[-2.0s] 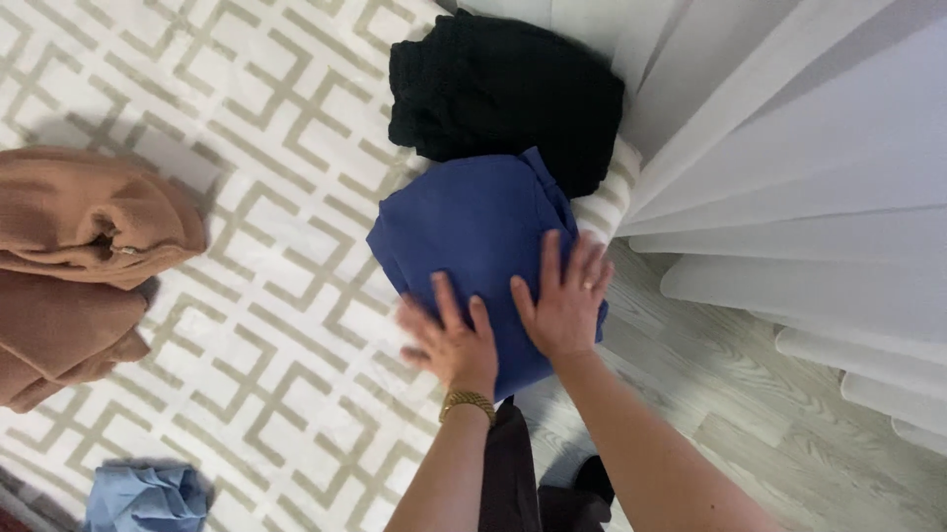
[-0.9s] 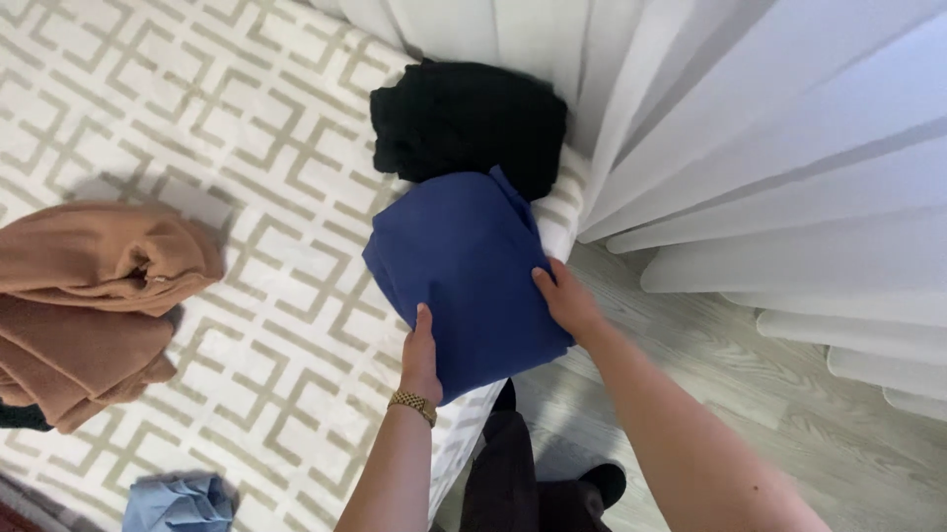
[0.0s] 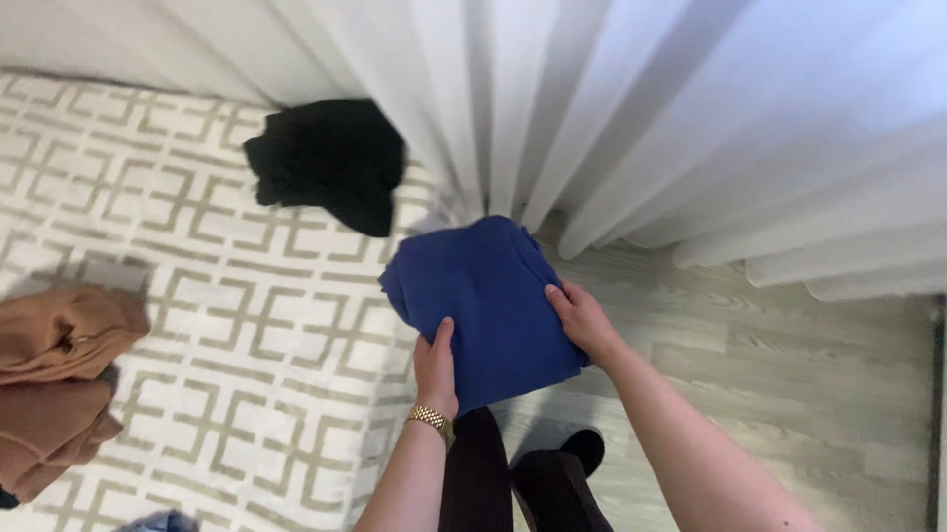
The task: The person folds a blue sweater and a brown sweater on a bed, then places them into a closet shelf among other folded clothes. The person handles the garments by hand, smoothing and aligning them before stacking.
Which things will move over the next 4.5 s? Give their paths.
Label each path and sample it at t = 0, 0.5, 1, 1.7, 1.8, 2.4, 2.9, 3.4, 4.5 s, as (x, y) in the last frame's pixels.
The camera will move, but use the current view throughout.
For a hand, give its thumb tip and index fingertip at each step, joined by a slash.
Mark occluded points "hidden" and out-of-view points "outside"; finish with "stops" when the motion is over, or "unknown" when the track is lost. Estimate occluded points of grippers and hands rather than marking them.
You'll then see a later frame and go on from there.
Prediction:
folded blue sweater: (485, 310) (634, 336) (862, 380) outside outside outside hidden hidden hidden
left hand: (452, 315)/(437, 320) (604, 314)/(579, 307) (844, 324)/(804, 309) outside outside outside unknown
right hand: (547, 284)/(545, 296) (696, 317)/(685, 315) outside/(890, 371) outside outside outside unknown

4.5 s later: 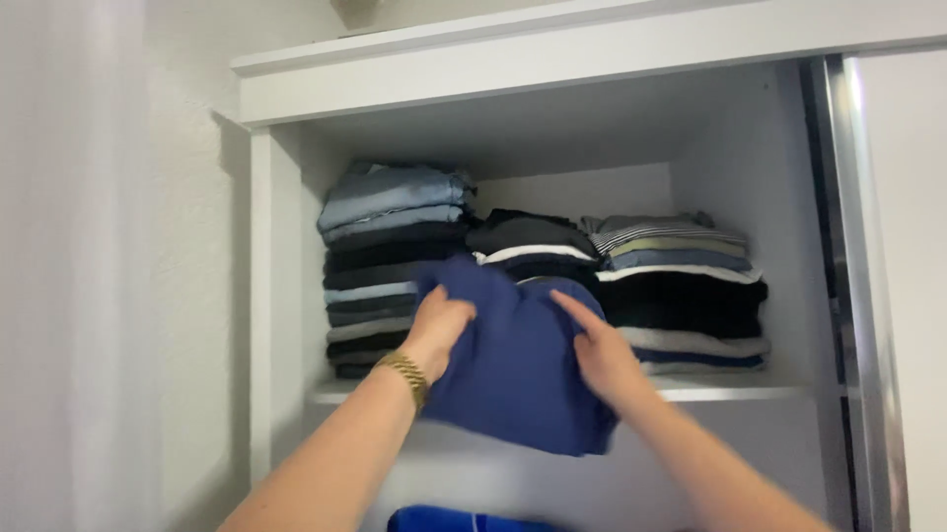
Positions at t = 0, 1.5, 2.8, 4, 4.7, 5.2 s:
folded blue sweater: (512, 358) (505, 223) (522, 265) (530, 267) (519, 263) (511, 244)
left hand: (470, 315)/(459, 293) (452, 223)/(428, 215) (464, 242)/(460, 247) (503, 264)/(505, 275) (495, 255)/(502, 253) (476, 242)/(474, 253)
right hand: (584, 341)/(552, 290) (549, 221)/(537, 207) (561, 251)/(573, 246) (484, 243)/(490, 233) (505, 245)/(494, 245) (512, 224)/(527, 227)

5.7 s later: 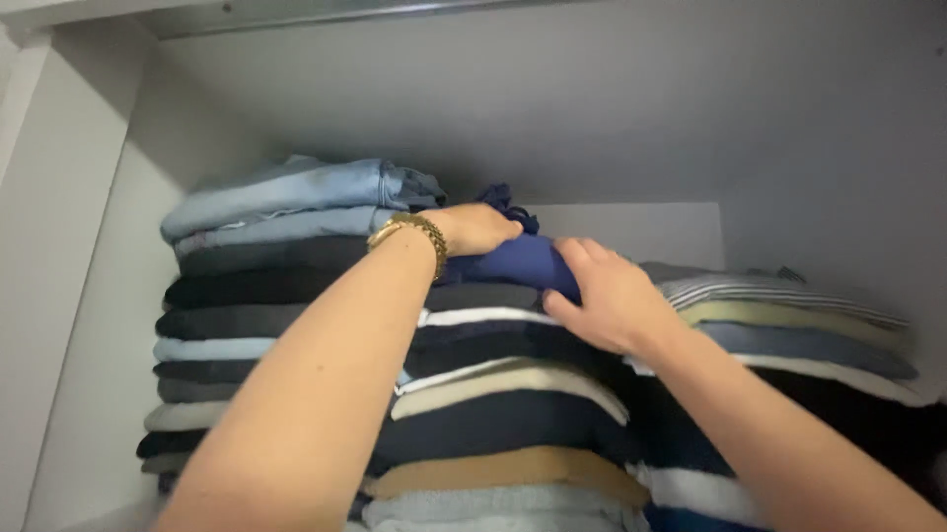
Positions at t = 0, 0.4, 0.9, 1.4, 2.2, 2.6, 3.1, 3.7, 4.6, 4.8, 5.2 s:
folded blue sweater: (518, 260) (522, 276) (522, 268) (513, 262) (517, 253) (506, 256) (501, 180) stops
left hand: (522, 225)/(505, 238) (522, 248)/(513, 237) (531, 247)/(518, 247) (513, 246)/(495, 258) (440, 265)/(472, 241) (423, 281)/(432, 259) (411, 277)/(412, 230) (423, 382)/(410, 299) (338, 335)/(319, 273) (338, 334)/(318, 272) (326, 344)/(310, 283)
right hand: (542, 300)/(553, 249) (578, 321)/(575, 282) (574, 299)/(576, 268) (572, 292)/(571, 259) (593, 277)/(554, 240) (596, 292)/(573, 247) (562, 306)/(540, 241) (443, 455)/(415, 352) (309, 426)/(351, 305) (305, 423)/(346, 303) (311, 413)/(346, 301)

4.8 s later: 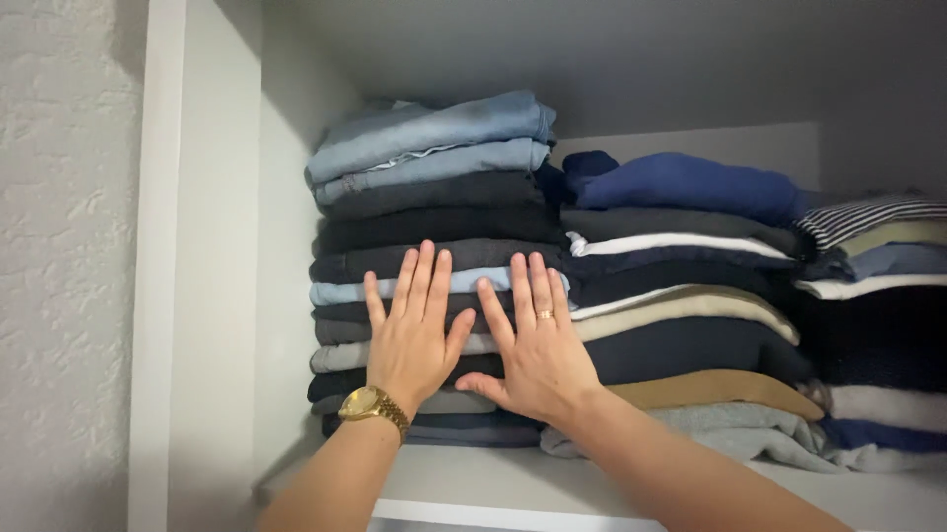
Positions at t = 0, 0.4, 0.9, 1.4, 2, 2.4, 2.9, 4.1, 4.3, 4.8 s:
left hand: (472, 310)/(448, 253) (460, 319)/(438, 262) (449, 289)/(425, 239) (442, 293)/(422, 248) (459, 345)/(426, 301) (514, 395)/(483, 338) (565, 443)/(534, 387) (597, 514)/(536, 440) outside/(507, 461) outside
right hand: (457, 392)/(481, 282) (459, 382)/(481, 280) (449, 339)/(469, 246) (459, 337)/(473, 247) (493, 357)/(487, 285) (567, 404)/(530, 347) (671, 408)/(629, 383) (706, 402)/(692, 391) (658, 397)/(630, 394) outside/(505, 501)

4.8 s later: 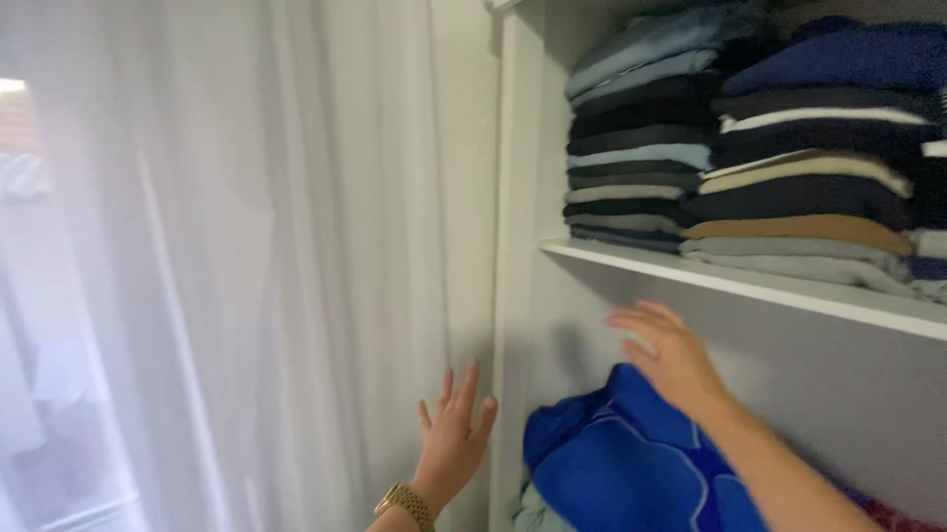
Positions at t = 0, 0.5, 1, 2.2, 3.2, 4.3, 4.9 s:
left hand: (492, 400)/(476, 366) (392, 509)/(389, 470) outside/(306, 523) outside unknown
right hand: (625, 346)/(607, 321) (491, 433)/(477, 406) (399, 479)/(395, 455) outside unknown

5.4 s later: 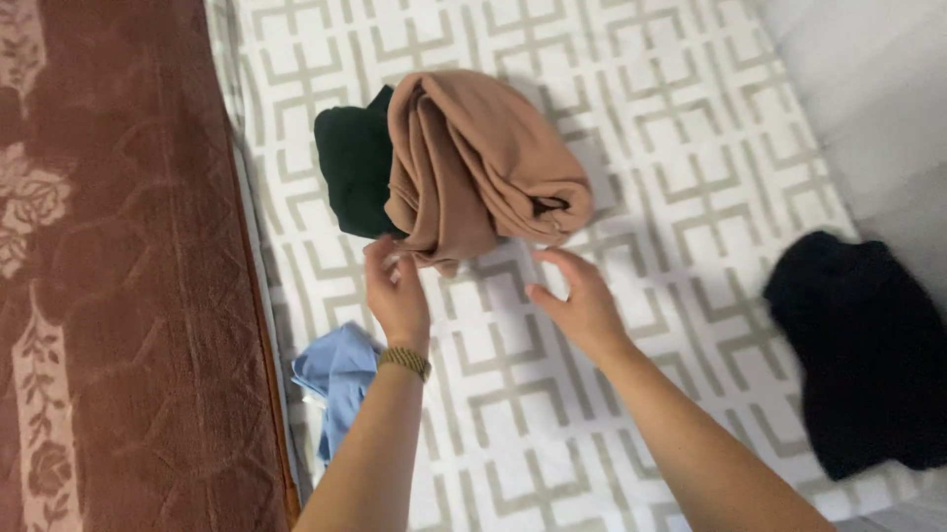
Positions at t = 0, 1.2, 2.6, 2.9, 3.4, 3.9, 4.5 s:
brown sweater: (476, 166) (533, 265) (719, 480) outside outside outside hidden
dark green garment: (355, 166) (406, 262) (398, 296) stops
left hand: (405, 256)/(389, 237) (446, 354)/(422, 336) outside outside outside outside outside
right hand: (532, 288)/(535, 255) (616, 343)/(607, 312) outside outside outside outside outside

